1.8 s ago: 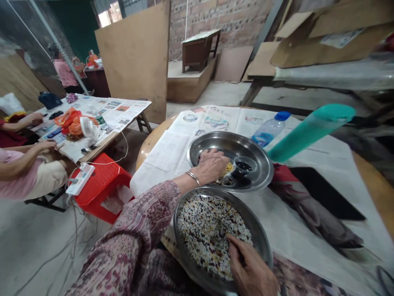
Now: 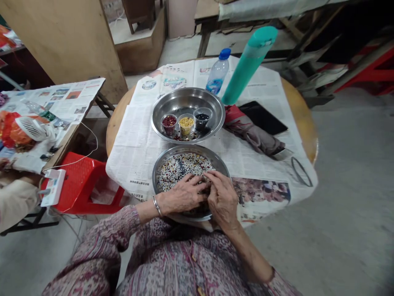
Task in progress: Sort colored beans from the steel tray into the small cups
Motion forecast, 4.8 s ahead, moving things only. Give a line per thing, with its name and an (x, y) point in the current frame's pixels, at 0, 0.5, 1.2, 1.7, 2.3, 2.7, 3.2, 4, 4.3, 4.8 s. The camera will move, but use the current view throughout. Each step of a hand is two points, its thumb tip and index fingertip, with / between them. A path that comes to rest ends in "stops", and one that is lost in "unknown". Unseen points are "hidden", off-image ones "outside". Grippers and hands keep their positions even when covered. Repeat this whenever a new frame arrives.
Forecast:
left hand: (204, 202)/(206, 198) (181, 187)/(180, 167) (205, 183)/(211, 165) (195, 207)/(200, 203) (186, 172)/(188, 164) (186, 188)/(189, 188) (196, 192)/(203, 191) (196, 189)/(207, 184) (210, 192)/(215, 180) (184, 191)/(184, 187)
right hand: (214, 185)/(202, 173) (211, 182)/(201, 171) (216, 183)/(210, 171) (218, 183)/(211, 172) (217, 182)/(210, 172) (215, 182)/(209, 173) (215, 182)/(208, 174) (216, 182)/(209, 173) (219, 182)/(212, 172) (204, 182)/(200, 174)

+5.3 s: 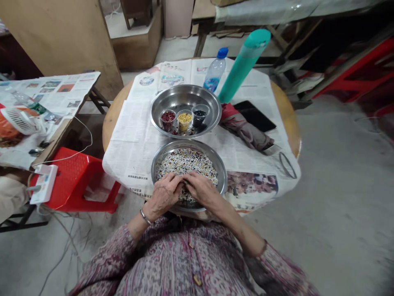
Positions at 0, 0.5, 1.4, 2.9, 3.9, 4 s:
left hand: (182, 183)/(183, 184) (178, 181)/(183, 181) (170, 179)/(177, 175) (169, 178)/(171, 173) (174, 177)/(176, 169) (175, 176)/(178, 164)
right hand: (187, 183)/(180, 181) (183, 168)/(181, 164) (184, 187)/(177, 184) (169, 172)/(165, 168) (183, 170)/(182, 161) (183, 179)/(179, 175)

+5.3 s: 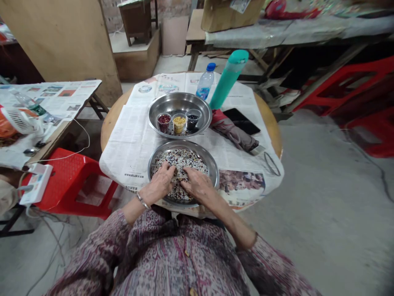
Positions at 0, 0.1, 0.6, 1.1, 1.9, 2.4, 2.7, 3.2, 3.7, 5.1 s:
left hand: (172, 182)/(177, 171) (173, 175)/(179, 169) (179, 181)/(185, 178) (180, 187)/(183, 165) (193, 178)/(200, 175) (180, 189)/(180, 173) (192, 179)/(197, 179) (201, 177)/(206, 173) (173, 158)/(173, 160) (188, 198)/(188, 196)
right hand: (184, 181)/(182, 169) (183, 175)/(179, 169) (195, 176)/(184, 172) (197, 179)/(191, 177) (202, 181)/(197, 179) (202, 180)/(197, 180) (203, 181)/(199, 179) (207, 180)/(203, 179) (206, 181)/(204, 178) (204, 181)/(201, 179)

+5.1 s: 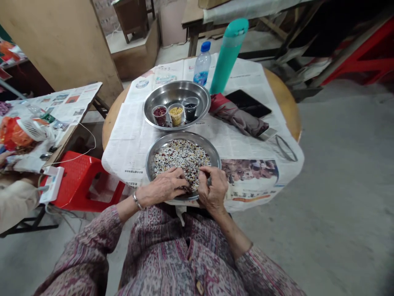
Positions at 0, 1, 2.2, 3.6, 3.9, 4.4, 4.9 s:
left hand: (186, 191)/(187, 190) (171, 168)/(177, 168) (172, 174)/(175, 175) (167, 172)/(172, 168) (162, 170)/(166, 165) stops
right hand: (202, 173)/(198, 171) (203, 172)/(199, 171) (191, 104)/(189, 105) (181, 158)/(181, 161) (165, 164)/(164, 158) (181, 165)/(180, 158) (192, 177)/(188, 167)

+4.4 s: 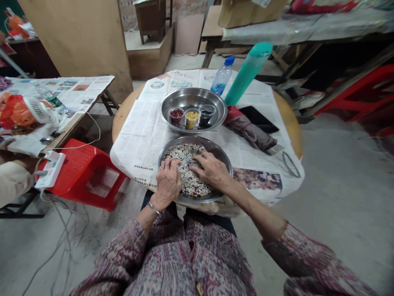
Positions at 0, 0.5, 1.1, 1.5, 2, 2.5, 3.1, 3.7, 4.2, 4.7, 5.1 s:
right hand: (192, 166)/(191, 160) (202, 179)/(199, 169) (174, 171)/(165, 166) (191, 157)/(186, 158) (191, 163)/(185, 163) (183, 180)/(180, 179) (181, 164)/(178, 164) (188, 166)/(183, 168) (193, 178)/(187, 178) (184, 170)/(179, 170) (179, 186)/(174, 189)

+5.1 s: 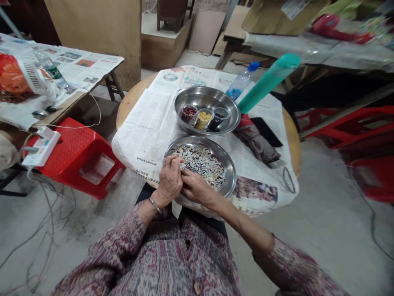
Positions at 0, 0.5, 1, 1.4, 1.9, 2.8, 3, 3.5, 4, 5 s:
red bean: hidden hidden (191, 164) (197, 153) (193, 109) hidden hidden hidden hidden hidden
left hand: (178, 167)/(185, 162) (179, 165)/(185, 162) (181, 168)/(188, 167) (186, 173)/(188, 174) (186, 174)/(188, 174) (183, 172)/(189, 168) (179, 169)/(188, 168) (178, 166)/(182, 170) stops
right hand: (182, 185)/(176, 187) (201, 170)/(194, 170) (198, 166)/(190, 165) (199, 154)/(195, 154) (193, 107)/(191, 109) (196, 166)/(192, 168) (193, 186)/(189, 189) (175, 167)/(173, 165) (182, 178)/(178, 178) (200, 184)/(193, 175)

